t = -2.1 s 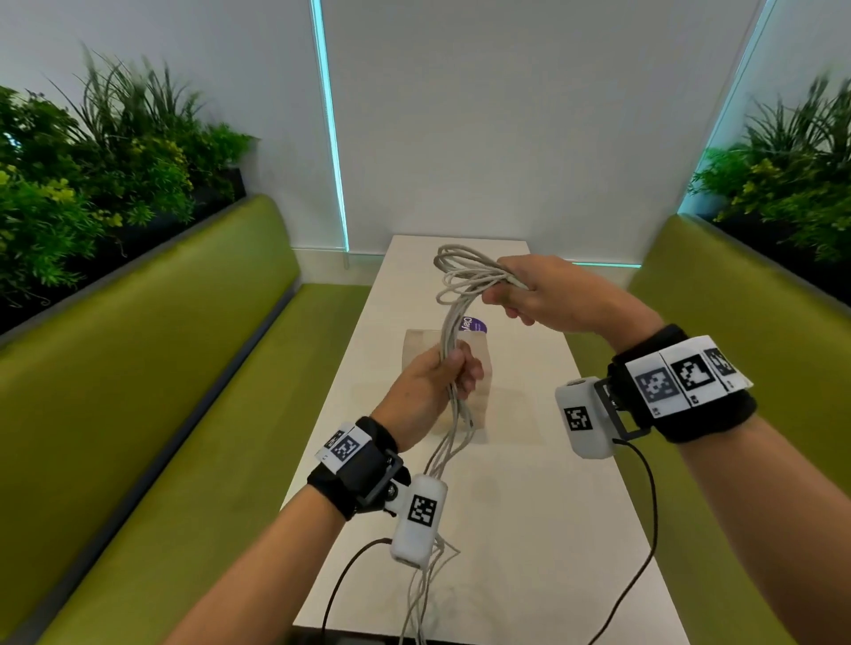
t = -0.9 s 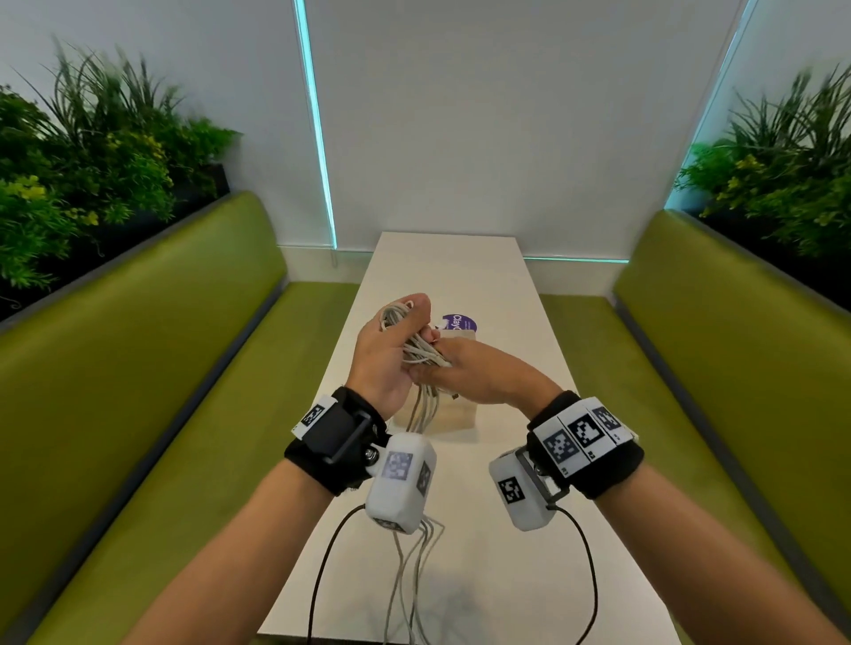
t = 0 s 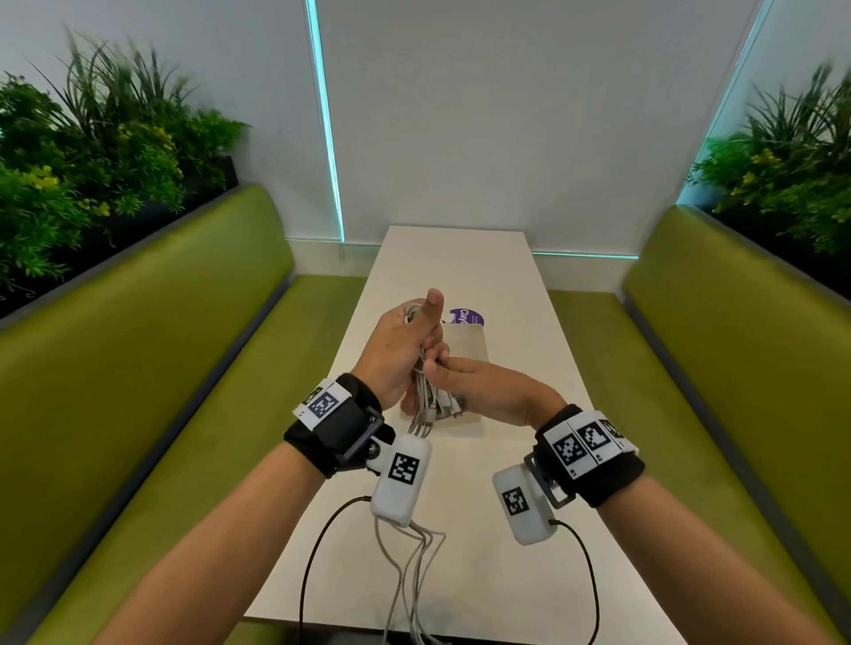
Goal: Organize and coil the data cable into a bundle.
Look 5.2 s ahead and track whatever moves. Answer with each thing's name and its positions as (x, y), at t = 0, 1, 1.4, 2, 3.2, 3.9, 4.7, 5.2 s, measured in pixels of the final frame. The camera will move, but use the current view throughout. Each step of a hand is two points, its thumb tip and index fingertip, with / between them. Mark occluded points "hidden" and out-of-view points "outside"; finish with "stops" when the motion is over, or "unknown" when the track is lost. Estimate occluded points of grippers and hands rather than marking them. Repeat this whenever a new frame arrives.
grey-white data cable bundle: (427, 382) (448, 302) (470, 278) (459, 321) (449, 386) (462, 301) (455, 313) (440, 330)
left hand: (439, 288)/(422, 330) (451, 363)/(462, 358) (452, 368)/(462, 392) (428, 342)/(418, 377) (462, 399)/(448, 417) (423, 344)/(446, 381) (406, 304)/(435, 306) (407, 304)/(435, 300)
right hand: (417, 359)/(404, 395) (429, 316)/(433, 335) (445, 289)/(450, 303) (458, 346)/(469, 352) (449, 423)/(463, 421) (463, 325)/(483, 331) (442, 334)/(459, 351) (427, 360)/(438, 360)

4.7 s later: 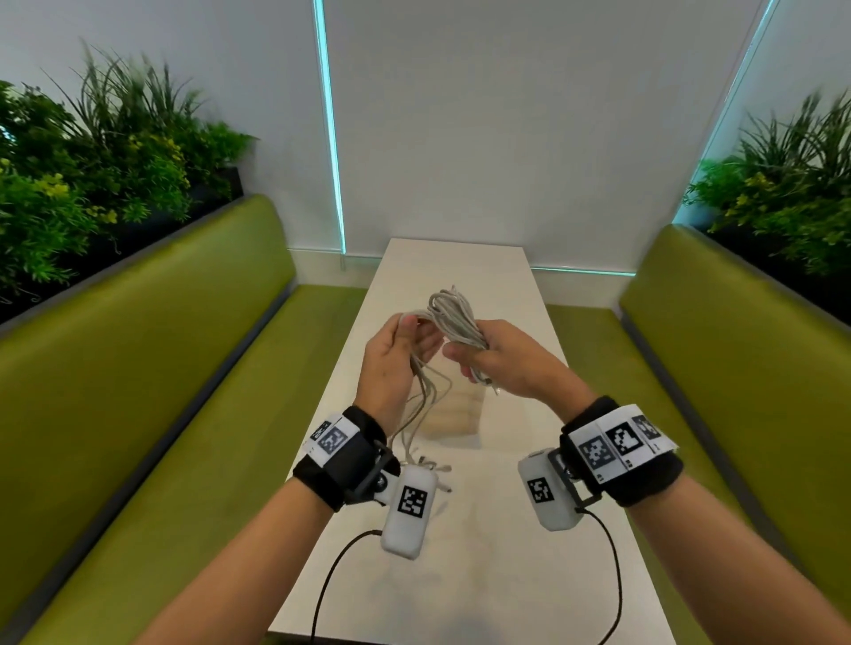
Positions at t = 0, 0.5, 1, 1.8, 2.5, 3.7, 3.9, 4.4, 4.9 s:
grey-white data cable bundle: (455, 326) (440, 342) (430, 363) (431, 375) (481, 323) (448, 412) (430, 436) (439, 415) (459, 352)
left hand: (408, 316)/(435, 319) (408, 316)/(435, 312) (456, 337)/(443, 328) (456, 332)/(442, 341) (462, 393)/(471, 414) (415, 352)/(463, 426) (471, 422)/(463, 439) (466, 421)/(459, 438) (417, 371)/(445, 411)
right hand: (442, 346)/(458, 363) (427, 371)/(438, 371) (409, 392)/(409, 399) (411, 397)/(416, 411) (450, 330)/(451, 355) (466, 407)/(457, 398) (458, 409)/(449, 406) (449, 434)/(453, 420) (469, 371)/(474, 361)

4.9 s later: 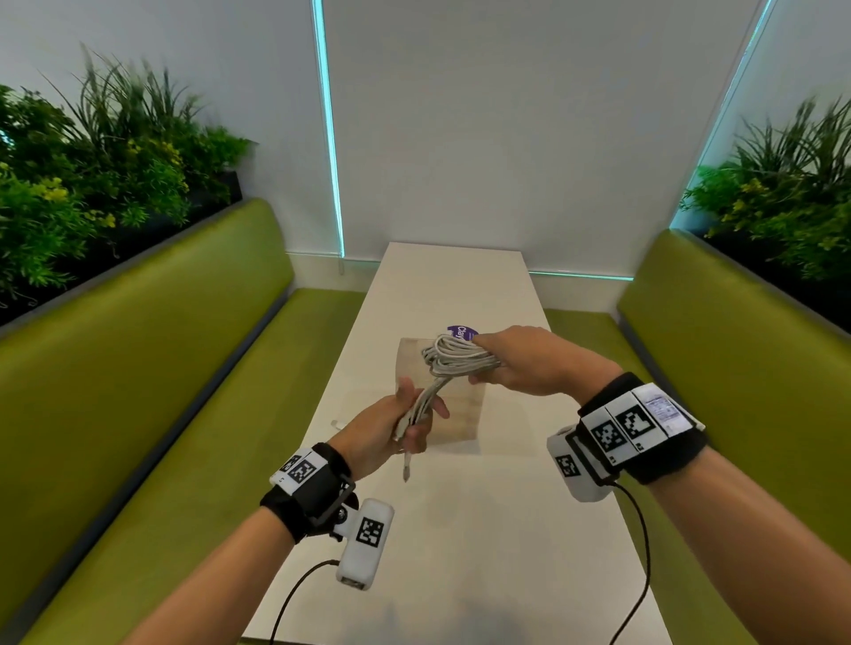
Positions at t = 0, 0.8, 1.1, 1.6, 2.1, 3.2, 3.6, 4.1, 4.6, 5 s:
grey-white data cable bundle: (457, 358) (453, 333) (437, 357) (428, 371) (429, 370) (467, 363) (444, 383) (415, 393) (403, 410) (351, 435)
left hand: (416, 376)/(444, 416) (407, 346)/(426, 367) (405, 337)/(429, 331) (445, 340)/(427, 335) (438, 337)/(437, 340) (419, 397)/(428, 398) (418, 392)/(407, 380) (443, 380)/(424, 365) (428, 376)/(408, 383) (373, 415)/(354, 414)
right hand: (467, 377)/(472, 366) (444, 359)/(456, 369) (418, 381)/(422, 384) (410, 400)/(408, 394) (410, 396)/(408, 388) (448, 382)/(454, 394) (426, 408)/(422, 407) (404, 429)/(392, 394) (389, 456)/(385, 450) (427, 402)/(425, 366)

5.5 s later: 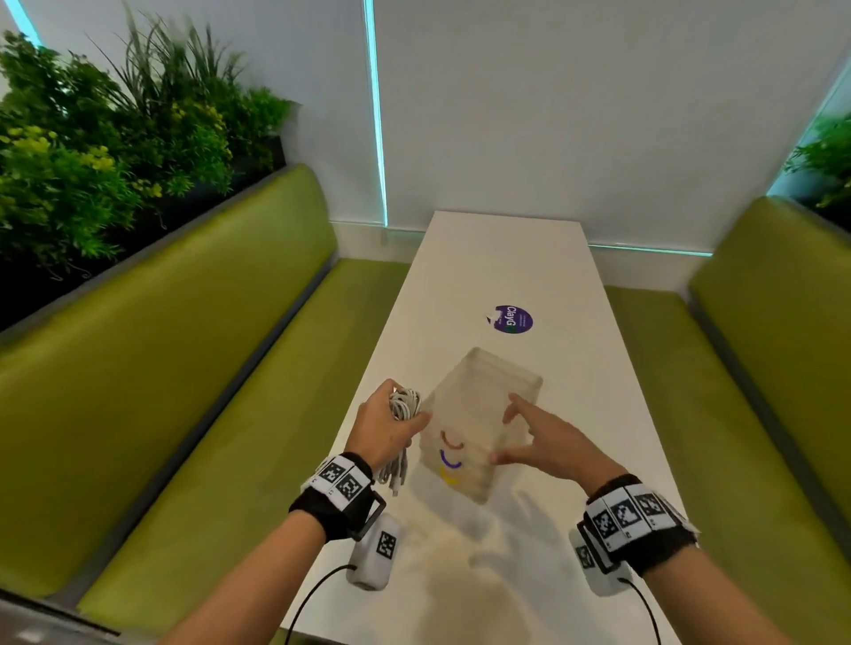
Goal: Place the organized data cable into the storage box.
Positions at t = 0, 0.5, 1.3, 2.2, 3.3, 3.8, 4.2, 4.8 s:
grey-white data cable bundle: (402, 426) (426, 460) (424, 480) (423, 493) (483, 532) (461, 541) (460, 538) (474, 578)
translucent plastic storage box: (479, 420) (493, 459) stops
clear drawer with yellow handle: (456, 475) (487, 527) (480, 530) (473, 596) (475, 636) stops
left hand: (431, 410)/(405, 410) (462, 456)/(433, 446) (461, 461)/(436, 453) (460, 459)/(438, 459) (446, 484)/(433, 433) (463, 484)/(475, 458) (450, 482)/(475, 461) (460, 557)/(468, 544)
right hand: (490, 460)/(502, 416) (513, 500)/(507, 442) (488, 559)/(475, 528) outside/(468, 630) (473, 561)/(472, 568) (504, 592)/(500, 592) (447, 560)/(483, 541) (475, 610)/(481, 589)

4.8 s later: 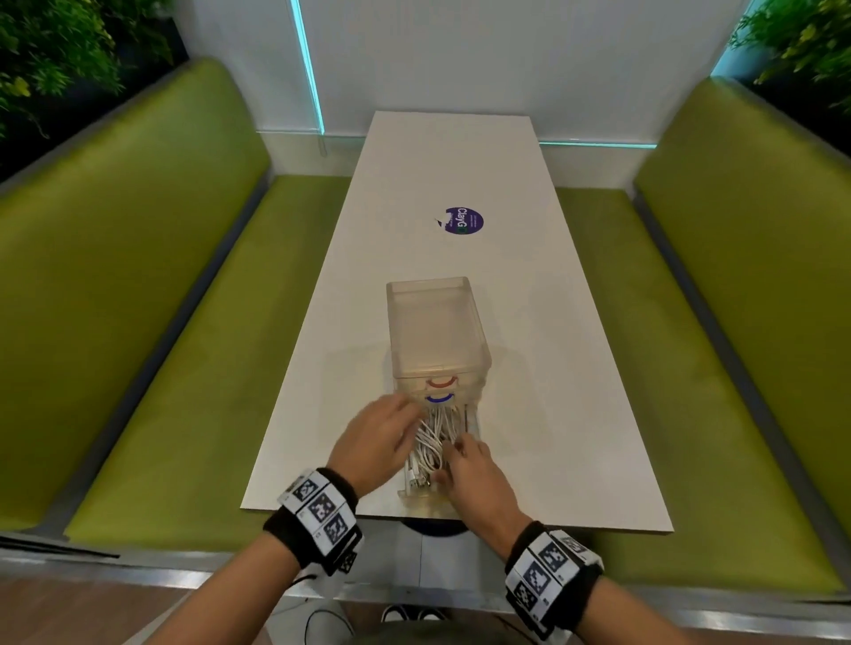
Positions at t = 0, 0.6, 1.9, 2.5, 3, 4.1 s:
grey-white data cable bundle: (435, 442) (433, 446) (426, 440) (429, 443) (428, 431) (431, 417)
clear drawer with yellow handle: (433, 461) (433, 461) (433, 461) (433, 461) (429, 453) (435, 425)
left hand: (420, 424)/(427, 414) (435, 470)/(423, 441) (428, 461)/(424, 423) (428, 460)/(411, 427) (404, 420)/(405, 409) (415, 362)/(431, 336)
right hand: (438, 468)/(443, 452) (444, 456)/(439, 448) (422, 470)/(429, 429) (454, 459)/(447, 450) (422, 494)/(408, 435) (455, 477)/(440, 456)

